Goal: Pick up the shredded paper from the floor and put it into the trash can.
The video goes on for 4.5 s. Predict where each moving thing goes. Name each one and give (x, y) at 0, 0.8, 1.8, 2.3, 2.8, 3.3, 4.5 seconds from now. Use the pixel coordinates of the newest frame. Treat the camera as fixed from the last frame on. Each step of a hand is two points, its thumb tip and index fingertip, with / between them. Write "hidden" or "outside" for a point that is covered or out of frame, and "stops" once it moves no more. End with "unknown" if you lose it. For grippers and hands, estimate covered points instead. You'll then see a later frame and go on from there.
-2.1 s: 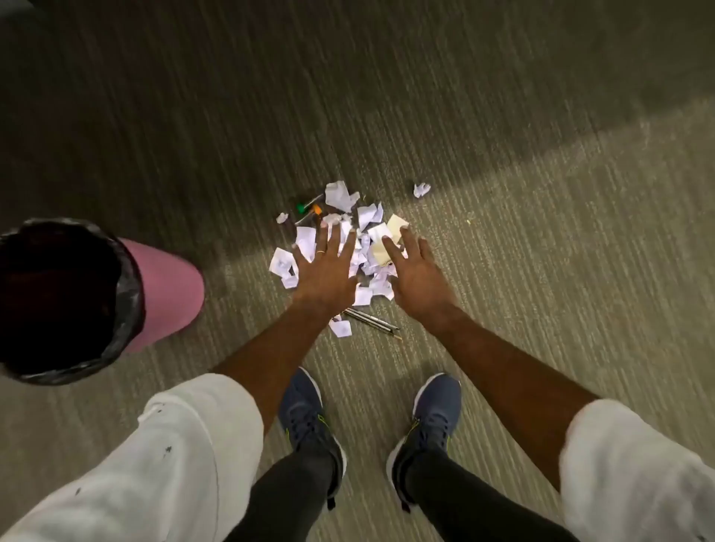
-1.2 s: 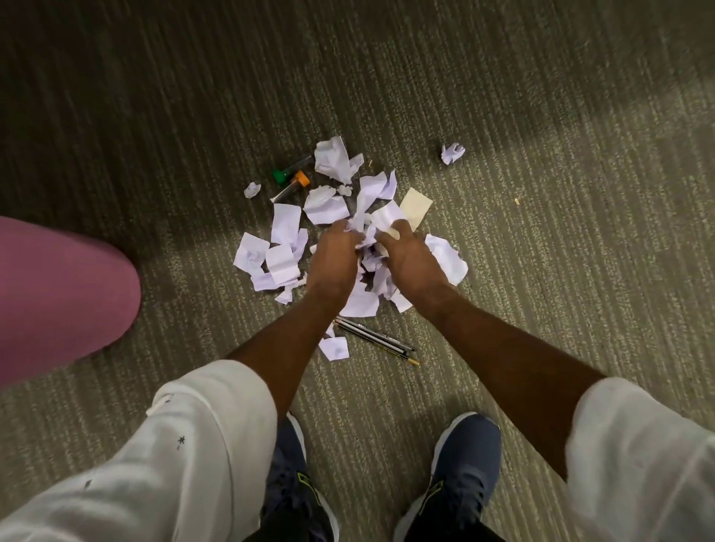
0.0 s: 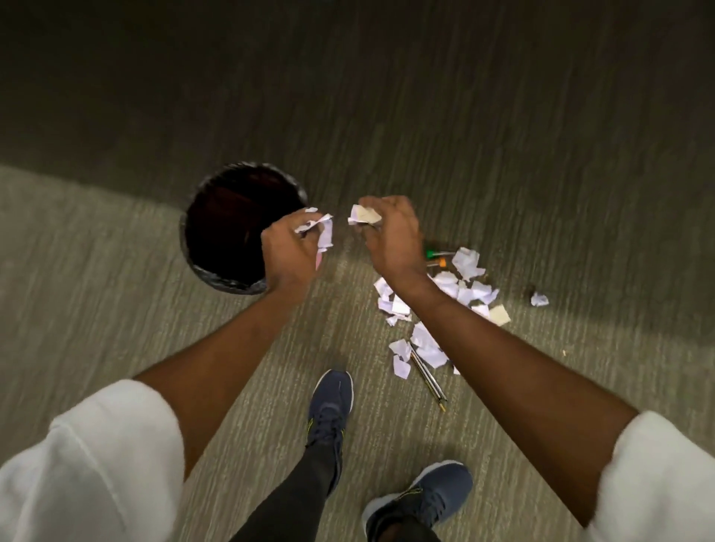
handful of white paper scraps: (321, 227) (229, 233) hidden hidden hidden hidden hidden
handful of white and cream paper scraps: (364, 215) (266, 226) hidden hidden hidden hidden hidden
handful of white paper scraps: (390, 300) (390, 300) (390, 300) (390, 300) (416, 304) (417, 306) (215, 219)
handful of white paper scraps: (428, 344) (428, 344) (428, 344) (428, 344) (430, 340) (448, 327) (274, 219)
left hand: (318, 228)/(321, 218) (236, 236)/(230, 224) (406, 341)/(414, 302) (419, 324)/(417, 286) (395, 311)/(407, 302) (406, 307)/(409, 302) (241, 233)/(234, 231)
right hand: (365, 229)/(364, 203) (256, 236)/(276, 206) (453, 353)/(476, 336) (444, 364)/(431, 325) (443, 358)/(435, 338) (467, 342)/(453, 324) (261, 231)/(246, 226)

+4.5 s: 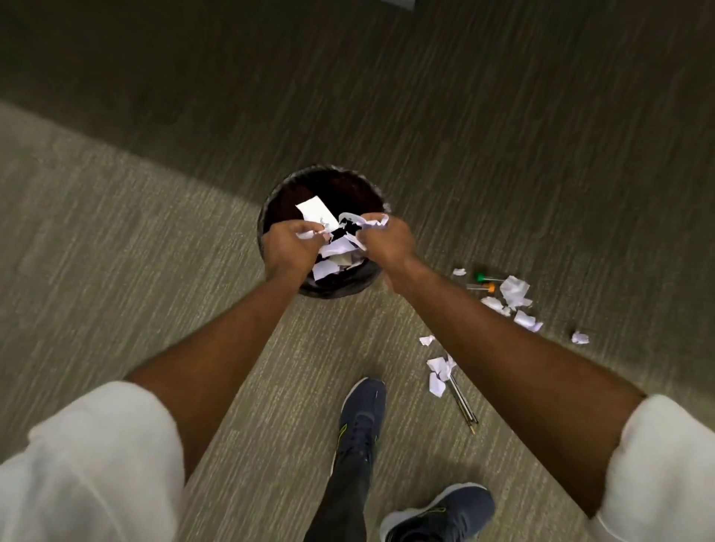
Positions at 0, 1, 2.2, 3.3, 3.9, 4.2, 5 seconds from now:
handful of white paper scraps: hidden (491, 339) (490, 335) (368, 216) (314, 237) hidden hidden
handful of white paper scraps: hidden (505, 357) (497, 377) (411, 238) (359, 239) hidden hidden
left hand: (332, 236)/(322, 233) (439, 315)/(447, 303) (483, 339)/(484, 330) (382, 223)/(365, 226) (301, 233)/(300, 212) (338, 248)/(339, 235) (465, 406)/(436, 380)
right hand: (361, 239)/(347, 232) (488, 359)/(493, 350) (502, 393)/(500, 364) (405, 245)/(410, 231) (341, 240)/(355, 218) (377, 274)/(377, 258) (483, 372)/(488, 364)

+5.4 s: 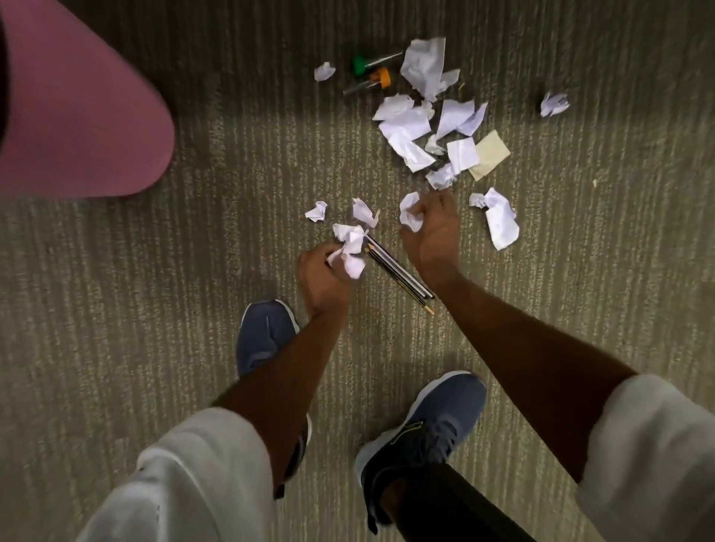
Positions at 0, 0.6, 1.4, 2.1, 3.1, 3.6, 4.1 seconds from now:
handful of white paper scraps: (349, 255) (348, 240) (304, 249) (298, 259) (183, 119) outside hidden
handful of white paper scraps: (410, 212) (362, 243) (340, 249) (371, 240) (225, 69) outside hidden
left hand: (339, 257)/(340, 255) (349, 246)/(350, 239) (305, 246)/(303, 215) (288, 266)/(291, 258) (184, 134)/(170, 122) outside outside
right hand: (405, 227)/(418, 212) (364, 249)/(350, 224) (350, 256)/(336, 225) (368, 225)/(373, 219) (194, 85)/(216, 84) outside outside

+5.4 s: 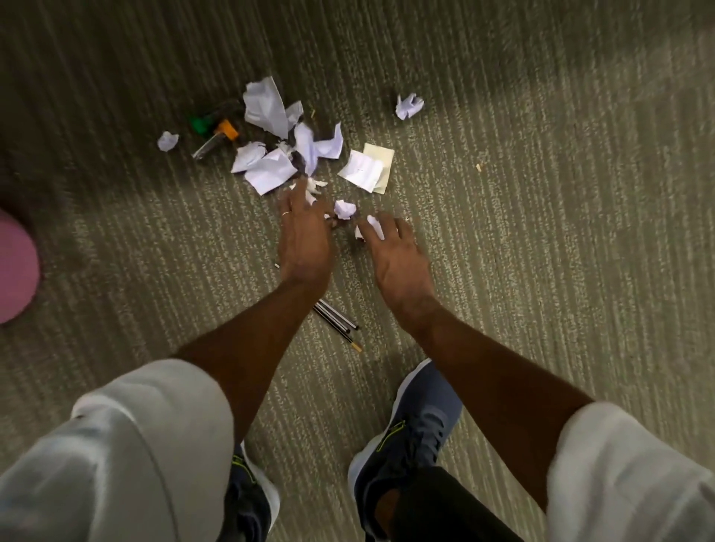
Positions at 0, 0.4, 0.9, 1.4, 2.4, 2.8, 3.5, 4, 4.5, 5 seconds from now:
handful of white paper scraps: (309, 194) (292, 187) (307, 158) (260, 154) outside outside hidden hidden hidden hidden
handful of white and cream paper scraps: (369, 169) (370, 169) (357, 189) (368, 150) outside outside hidden hidden hidden hidden
left hand: (323, 221)/(324, 202) (290, 185)/(299, 181) (302, 167)/(309, 145) (259, 152)/(251, 141) outside outside outside (199, 278)/(178, 223) (277, 201)/(281, 160) (260, 185)/(269, 177)
right hand: (385, 254)/(368, 218) (380, 189)/(378, 168) (367, 190)/(352, 173) (365, 148)/(363, 136) outside outside outside (360, 257)/(360, 194) (372, 228)/(315, 185) (351, 187)/(337, 170)

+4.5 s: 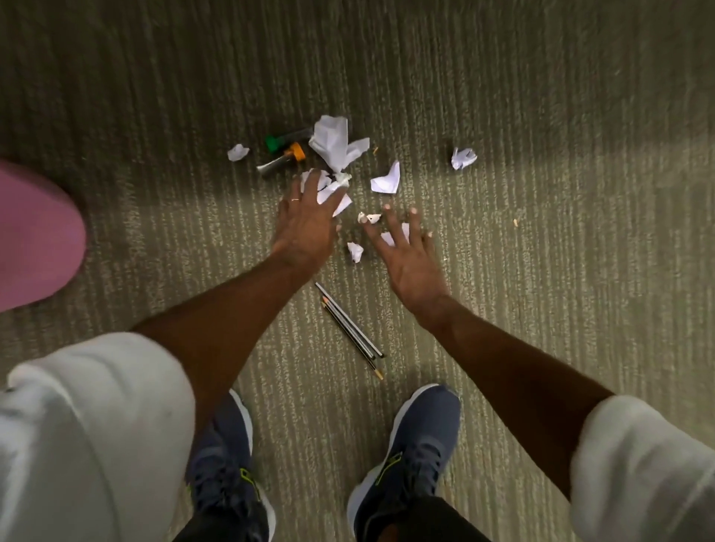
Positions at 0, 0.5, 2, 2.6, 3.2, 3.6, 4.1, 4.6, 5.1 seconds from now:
handful of white paper scraps: (328, 192) (329, 201) (353, 251) outside outside hidden hidden hidden hidden
handful of white paper scraps: (397, 235) (402, 230) (462, 209) outside outside hidden hidden hidden hidden
left hand: (330, 224)/(341, 188) (319, 208)/(328, 202) (347, 253)/(353, 237) outside outside outside (323, 237)/(338, 206) (358, 195)/(374, 162) (344, 158)/(354, 154)
right hand: (413, 263)/(370, 216) (403, 223)/(393, 205) (460, 199)/(455, 199) outside outside (41, 221)/(43, 217) (427, 300)/(407, 265) (434, 281)/(425, 273) (521, 230)/(515, 220)

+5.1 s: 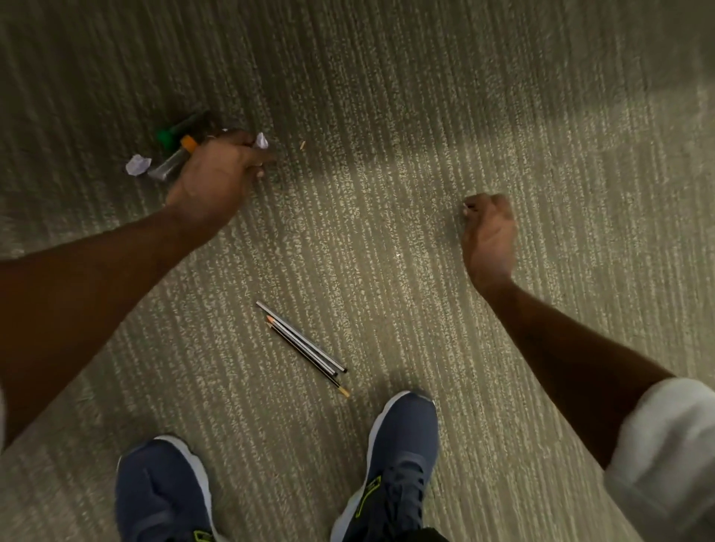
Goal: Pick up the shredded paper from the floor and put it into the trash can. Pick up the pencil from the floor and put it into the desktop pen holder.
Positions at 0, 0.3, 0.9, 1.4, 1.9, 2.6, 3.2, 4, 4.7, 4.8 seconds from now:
large crumpled white paper scrap: (257, 142) (217, 136) (91, 173) (29, 185) (29, 227) outside hidden hidden hidden hidden
small crumpled white paper scrap: (137, 164) (137, 164) (137, 164) (137, 164) (107, 199) outside hidden hidden hidden hidden
left hand: (262, 157)/(275, 151) (211, 112)/(226, 101) (57, 134)/(80, 131) outside outside outside unknown
right hand: (473, 213)/(466, 203) (478, 207)/(468, 207) (299, 148)/(289, 136) (310, 154)/(297, 145) (107, 208)/(93, 193) outside unknown

